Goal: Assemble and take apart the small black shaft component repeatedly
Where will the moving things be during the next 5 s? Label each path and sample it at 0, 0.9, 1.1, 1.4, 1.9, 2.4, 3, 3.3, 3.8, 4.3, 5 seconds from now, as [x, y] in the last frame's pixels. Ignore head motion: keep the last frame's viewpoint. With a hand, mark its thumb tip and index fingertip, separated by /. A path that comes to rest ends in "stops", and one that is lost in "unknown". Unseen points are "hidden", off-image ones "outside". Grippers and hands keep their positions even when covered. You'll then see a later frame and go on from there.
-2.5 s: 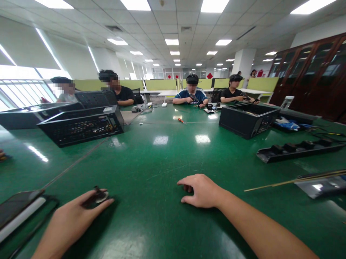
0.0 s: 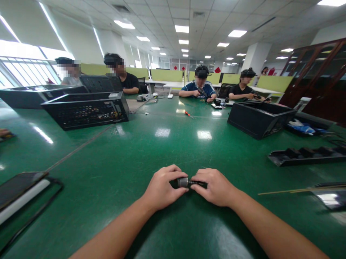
left hand: [185, 189]/[188, 179] [185, 189]/[188, 178] [185, 188]/[188, 178] [186, 188]/[188, 178] [185, 188]/[187, 178] [185, 187]/[187, 177] [185, 187]/[187, 177] [184, 187]/[186, 176] [183, 186]/[186, 175] stops

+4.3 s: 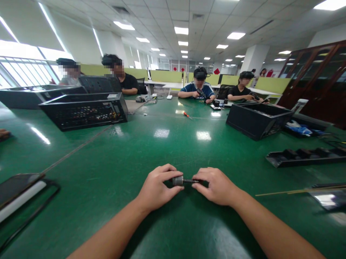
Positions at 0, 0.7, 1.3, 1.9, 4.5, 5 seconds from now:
small black shaft component with metal collar: [185, 181] [186, 180] [185, 179] [184, 178] hidden [61, 210]
right hand: [194, 186]/[192, 184] [195, 184]/[192, 182] [196, 183]/[194, 181] [197, 181]/[195, 179] [193, 217]/[181, 201] [194, 221]/[181, 201]

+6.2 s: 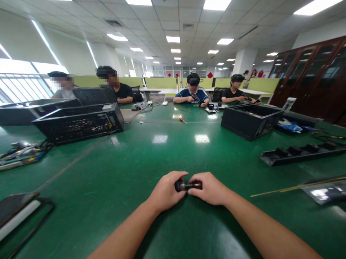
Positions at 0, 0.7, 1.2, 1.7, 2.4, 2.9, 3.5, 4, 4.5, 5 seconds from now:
small black shaft component with metal collar: [186, 186] [179, 191] [181, 190] stops
left hand: [185, 190]/[189, 176] [183, 194]/[184, 186] [186, 193]/[185, 187] [185, 192]/[185, 186] [185, 193]/[185, 186] [185, 193]/[185, 186] stops
right hand: [190, 192]/[189, 188] [185, 192]/[184, 192] [187, 191]/[187, 193] [187, 191]/[188, 193] stops

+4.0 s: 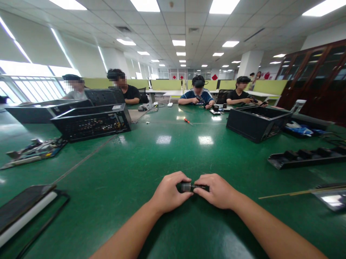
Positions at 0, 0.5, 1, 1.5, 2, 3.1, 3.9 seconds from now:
left hand: [190, 192]/[191, 185] [189, 192]/[191, 184] [189, 191]/[190, 183] [189, 191]/[189, 183] [188, 191]/[188, 181] [186, 188]/[187, 180] [185, 186]/[186, 178]
right hand: [195, 190]/[194, 192] [195, 189]/[195, 191] [196, 189]/[195, 190] [197, 189]/[196, 190] [197, 188]/[196, 189] [198, 186]/[196, 186] [199, 184]/[198, 184]

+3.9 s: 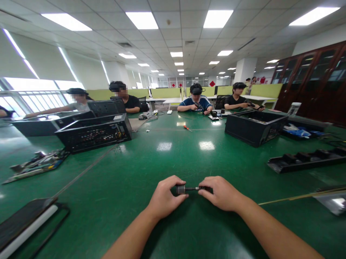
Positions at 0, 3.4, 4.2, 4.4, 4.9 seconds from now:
small black shaft component with metal collar: [189, 189] [125, 199] [189, 197] stops
left hand: [186, 195]/[186, 186] [135, 203]/[134, 194] [188, 204]/[190, 195] stops
right hand: [199, 192]/[198, 192] [198, 223]/[187, 200] [192, 201]/[190, 200] [192, 199]/[191, 201] [194, 199]/[194, 202]

